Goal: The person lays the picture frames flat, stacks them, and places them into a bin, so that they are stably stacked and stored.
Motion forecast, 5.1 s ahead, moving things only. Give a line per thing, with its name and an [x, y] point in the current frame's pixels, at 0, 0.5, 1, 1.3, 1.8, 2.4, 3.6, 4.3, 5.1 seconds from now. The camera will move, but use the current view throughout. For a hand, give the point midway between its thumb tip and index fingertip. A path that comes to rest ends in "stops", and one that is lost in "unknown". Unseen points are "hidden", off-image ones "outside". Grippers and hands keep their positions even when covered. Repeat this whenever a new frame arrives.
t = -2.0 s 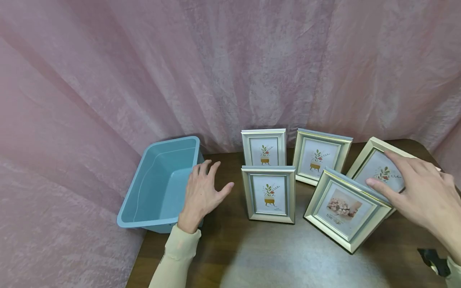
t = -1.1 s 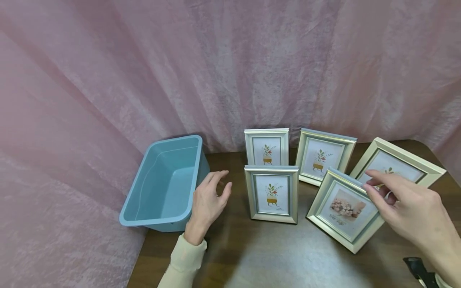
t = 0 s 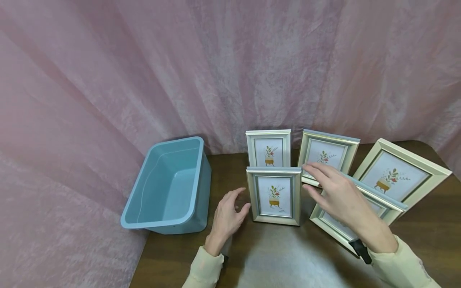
champagne picture frame with potted plant print: [274, 197] [274, 197] [274, 197] [274, 197] [274, 198] [271, 204] [268, 215] [273, 216] [278, 226]
left hand: [245, 196] [249, 198] [251, 202] [252, 203] [251, 205] [244, 201] [240, 200] [239, 207] [241, 219]
right hand: [300, 174] [292, 170] [289, 174] [288, 173] [287, 173] [289, 179] [297, 199] [305, 202] [317, 212]

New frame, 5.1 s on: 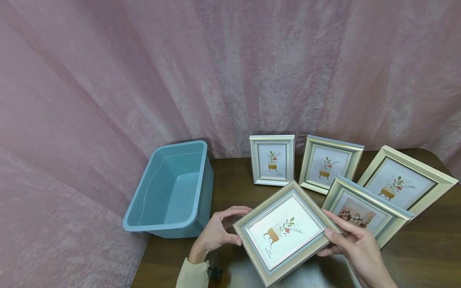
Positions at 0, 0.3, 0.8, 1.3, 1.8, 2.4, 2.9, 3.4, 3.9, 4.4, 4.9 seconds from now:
champagne picture frame with potted plant print: [282, 232] [284, 238] [286, 238] [284, 239] [282, 240] [277, 244] [275, 241] [275, 242] [274, 239] stops
left hand: [245, 224] [249, 227] [251, 226] [248, 226] [244, 227] [242, 230] [239, 228] [238, 227] [237, 224] [238, 220] [237, 212]
right hand: [321, 219] [325, 224] [326, 224] [324, 226] [320, 231] [312, 240] [303, 248] [305, 251] [302, 256] stops

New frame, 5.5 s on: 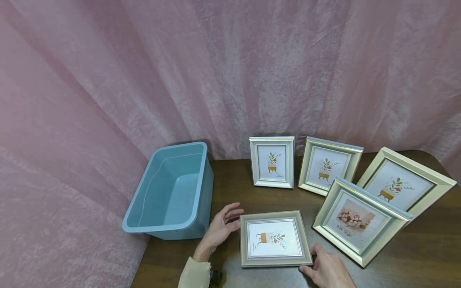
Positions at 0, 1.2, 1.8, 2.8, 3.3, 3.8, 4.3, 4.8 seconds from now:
gold picture frame with pink bouquet print: [354, 219] [354, 219] [354, 219] [354, 219] [356, 220] [362, 220] [360, 215] [337, 220]
left hand: [239, 211] [246, 214] [257, 216] [265, 218] [263, 220] [263, 221] [268, 223] [276, 225]
right hand: [301, 261] [323, 240] [365, 222] [378, 211] [379, 212] [393, 207] [401, 204] [376, 208]

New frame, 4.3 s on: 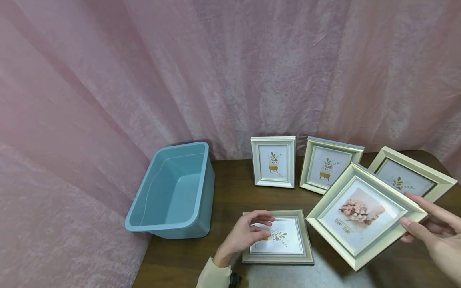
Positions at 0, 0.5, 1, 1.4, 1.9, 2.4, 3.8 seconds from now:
gold picture frame with pink bouquet print: [361, 214] [338, 219] [326, 224] [321, 227] [314, 231] [315, 230] [299, 236]
left hand: [269, 223] [277, 224] [276, 230] [273, 231] [269, 229] [268, 229] [253, 231]
right hand: [402, 203] [377, 207] [363, 210] [361, 213] [356, 216] [356, 216] [334, 231]

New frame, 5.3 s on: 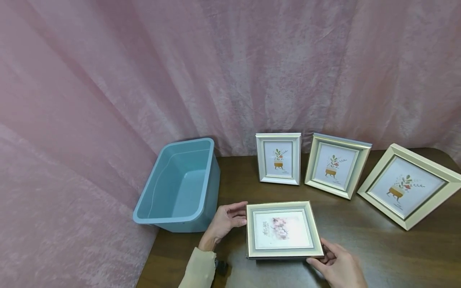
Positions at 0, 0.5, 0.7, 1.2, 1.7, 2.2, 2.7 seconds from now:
right hand: [309, 248] [307, 250] [307, 249] [305, 249] [305, 249] [307, 248] [332, 235]

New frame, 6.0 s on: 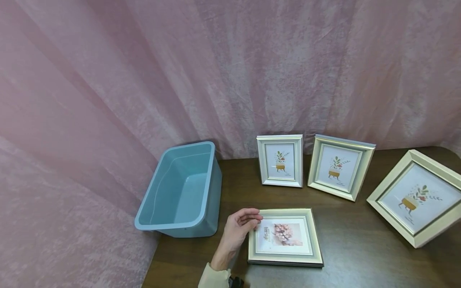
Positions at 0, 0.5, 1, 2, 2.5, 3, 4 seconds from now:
cream picture frame with potted plant print: hidden hidden [382, 208] [343, 214] [335, 218] [327, 224] [320, 233]
left hand: [256, 216] [258, 216] [261, 216] [282, 222] [282, 223] [278, 223] [272, 225]

